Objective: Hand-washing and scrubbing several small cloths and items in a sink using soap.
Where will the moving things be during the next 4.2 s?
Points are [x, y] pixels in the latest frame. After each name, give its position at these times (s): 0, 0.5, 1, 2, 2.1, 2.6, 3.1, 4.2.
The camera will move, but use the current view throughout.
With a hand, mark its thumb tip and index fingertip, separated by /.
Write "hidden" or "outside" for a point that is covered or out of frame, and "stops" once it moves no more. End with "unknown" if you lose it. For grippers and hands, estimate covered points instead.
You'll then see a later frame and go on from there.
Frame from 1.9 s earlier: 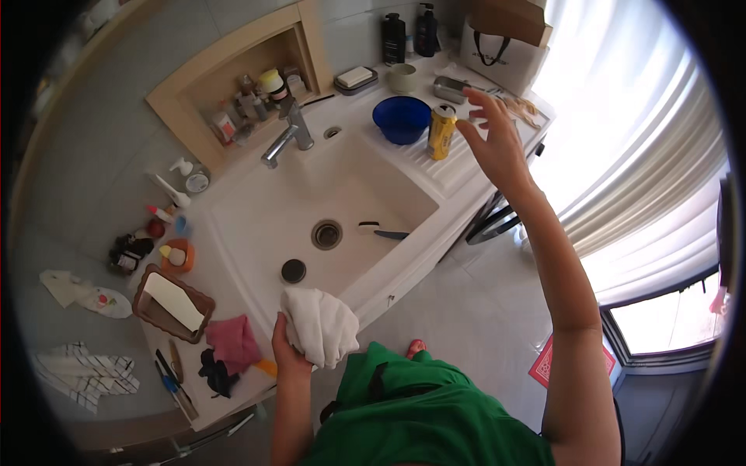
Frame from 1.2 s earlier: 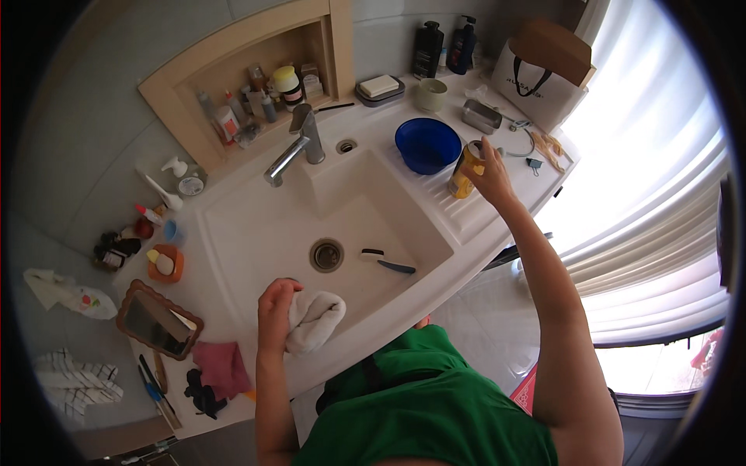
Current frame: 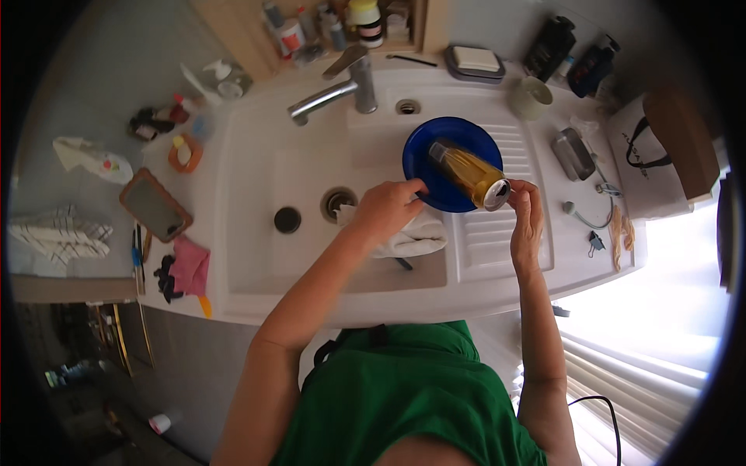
white cloth: [410, 236] [307, 269] [289, 269] [325, 171] [330, 166] [308, 150] [305, 174] [327, 168]
yellow can: [469, 175] [334, 220] [324, 229] stops
blue plastic bowl: [451, 164] [326, 216] [309, 229] stops
left hand: [417, 205]/[421, 195] [310, 243]/[312, 237] [291, 244]/[296, 232] [302, 160]/[315, 156] [304, 156]/[318, 152] [287, 151]/[298, 144] [267, 166]/[276, 166] [310, 145]/[317, 146]
right hand: [523, 190]/[510, 184] [360, 236]/[365, 223] [364, 214]/[364, 205] [358, 68]/[356, 63] [363, 93]/[358, 92] [316, 160]/[329, 151] [337, 128]/[339, 138] [318, 140]/[315, 145]

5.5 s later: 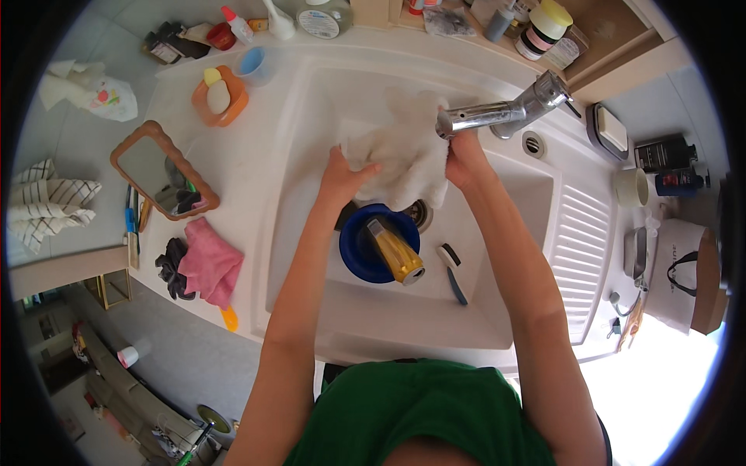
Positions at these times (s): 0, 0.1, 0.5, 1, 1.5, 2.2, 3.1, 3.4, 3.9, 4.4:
white cloth: [402, 157] [401, 143] [386, 161] [412, 167] [396, 165] [400, 158] [452, 218] [476, 203] [484, 202] [484, 202]
left hand: [379, 164]/[360, 149] [383, 150]/[350, 123] [360, 127]/[364, 120] [380, 153]/[376, 163] [360, 135]/[402, 137] [389, 128]/[395, 129] [448, 187]/[443, 191] [450, 183]/[449, 177] [415, 201]/[411, 196] [235, 259]/[228, 246]
right hand: [442, 107]/[423, 108] [430, 107]/[414, 106] [409, 155]/[421, 135] [445, 145]/[431, 144] [415, 145]/[420, 136] [398, 129]/[401, 126] [461, 226]/[467, 206] [500, 219]/[510, 198] [461, 164]/[451, 154] [436, 177]/[426, 170]

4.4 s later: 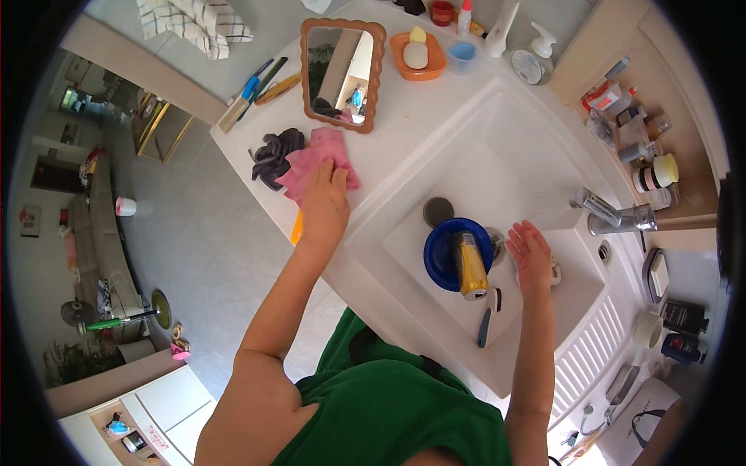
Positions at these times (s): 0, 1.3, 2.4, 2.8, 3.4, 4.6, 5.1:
pink cloth: [318, 164] [514, 199] [506, 221] [525, 216] [503, 225] [525, 308] [530, 321]
left hand: [339, 186]/[343, 171] [485, 169]/[488, 170] [503, 194]/[514, 206] [515, 195]/[517, 202] [504, 182]/[510, 217] [525, 283]/[528, 267] [521, 317]/[524, 308]
right hand: [530, 231]/[523, 222] [550, 205]/[542, 199] [526, 200]/[524, 207] [514, 236]/[523, 216] [596, 237]/[617, 220] [561, 336]/[557, 321] [553, 328]/[544, 318]

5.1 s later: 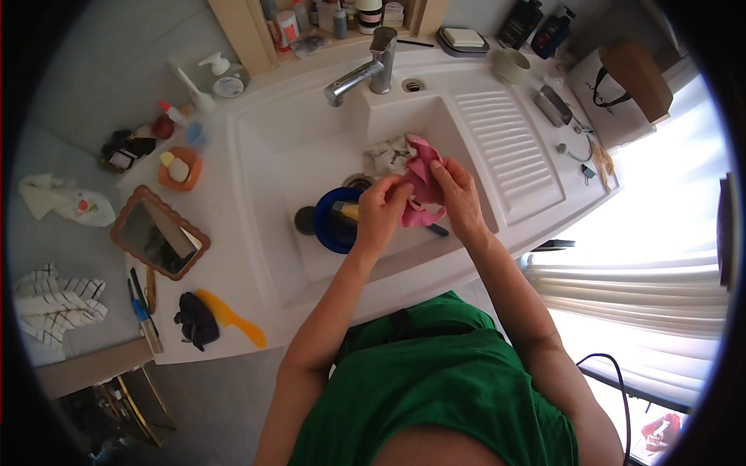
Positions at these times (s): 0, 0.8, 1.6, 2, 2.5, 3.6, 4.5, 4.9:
pink cloth: [422, 182] [452, 172] [498, 139] stops
pale green soap cup: [509, 65] [509, 65] [509, 65] [509, 65] [498, 62] [459, 193] [453, 225] [458, 218]
left hand: [411, 189]/[408, 183] [411, 126]/[412, 138] [491, 190]/[489, 180] [491, 193]/[490, 192] [487, 188]/[485, 192] [426, 177]/[446, 175] [430, 206]/[445, 208] [437, 198]/[452, 202]
right hand: [434, 162]/[424, 168] [519, 156]/[505, 160] [533, 177]/[532, 164] [525, 153]/[519, 141] [490, 70]/[510, 50] [490, 198]/[487, 193] [451, 244]/[441, 236] [446, 234]/[441, 226]

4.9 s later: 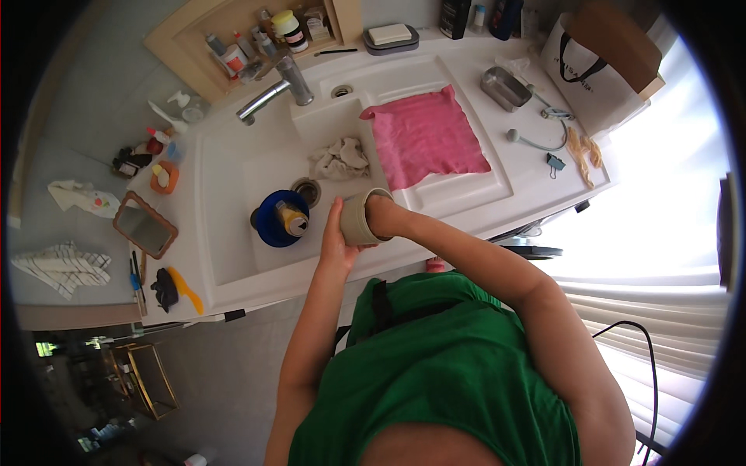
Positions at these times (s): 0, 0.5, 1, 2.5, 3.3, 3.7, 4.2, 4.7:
pink cloth: [425, 136] [425, 136] [425, 136] [425, 136] [425, 136] [425, 136] [427, 144] [444, 136]
pale green soap cup: [365, 217] [373, 200] [314, 234] [331, 231] [327, 224] [329, 224] [320, 228] [318, 228]
left hand: [333, 197]/[362, 201] [334, 189]/[364, 188] [289, 230]/[319, 212] [290, 228]/[323, 210] [292, 221]/[322, 204] stops
right hand: [363, 233]/[362, 226] [409, 177]/[405, 175] [468, 145]/[465, 142] [397, 164]/[382, 154] [412, 176]/[404, 166] [381, 147]/[371, 134] [414, 116]/[411, 117] [452, 122]/[447, 110]

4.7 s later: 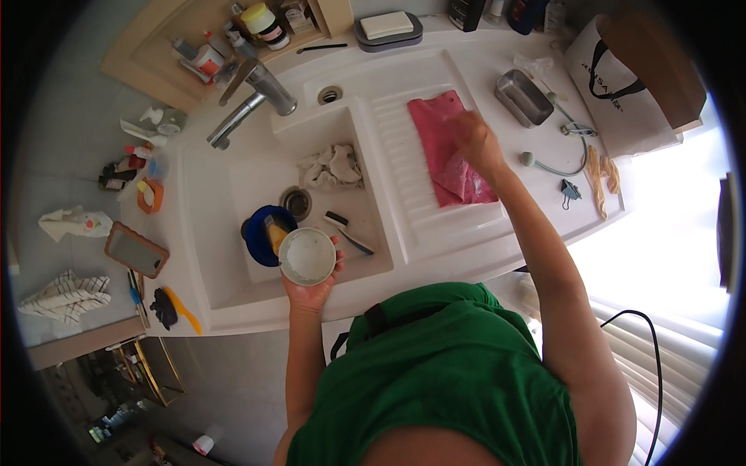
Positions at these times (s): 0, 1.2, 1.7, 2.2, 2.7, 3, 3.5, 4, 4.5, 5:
pale green soap cup: [307, 256] [377, 223] [399, 235] [384, 241] [381, 243] [381, 243] [376, 244] [379, 237] [386, 204] [439, 96]
left hand: [280, 249]/[316, 229] [338, 209]/[367, 200] [365, 219]/[389, 213] [340, 233]/[372, 217] [335, 239]/[366, 221] [337, 239]/[370, 221] [330, 240]/[366, 222] [332, 233]/[368, 217] [342, 200]/[378, 185] [394, 142]/[410, 140]
right hand: [462, 134]/[457, 119] [404, 234]/[398, 226] [415, 243]/[412, 239] [473, 172]/[474, 170] [451, 116]/[449, 113] [430, 116]/[421, 108] [429, 160]/[422, 134] [436, 183]/[441, 176] [425, 231]/[410, 166] [439, 109]/[451, 56]

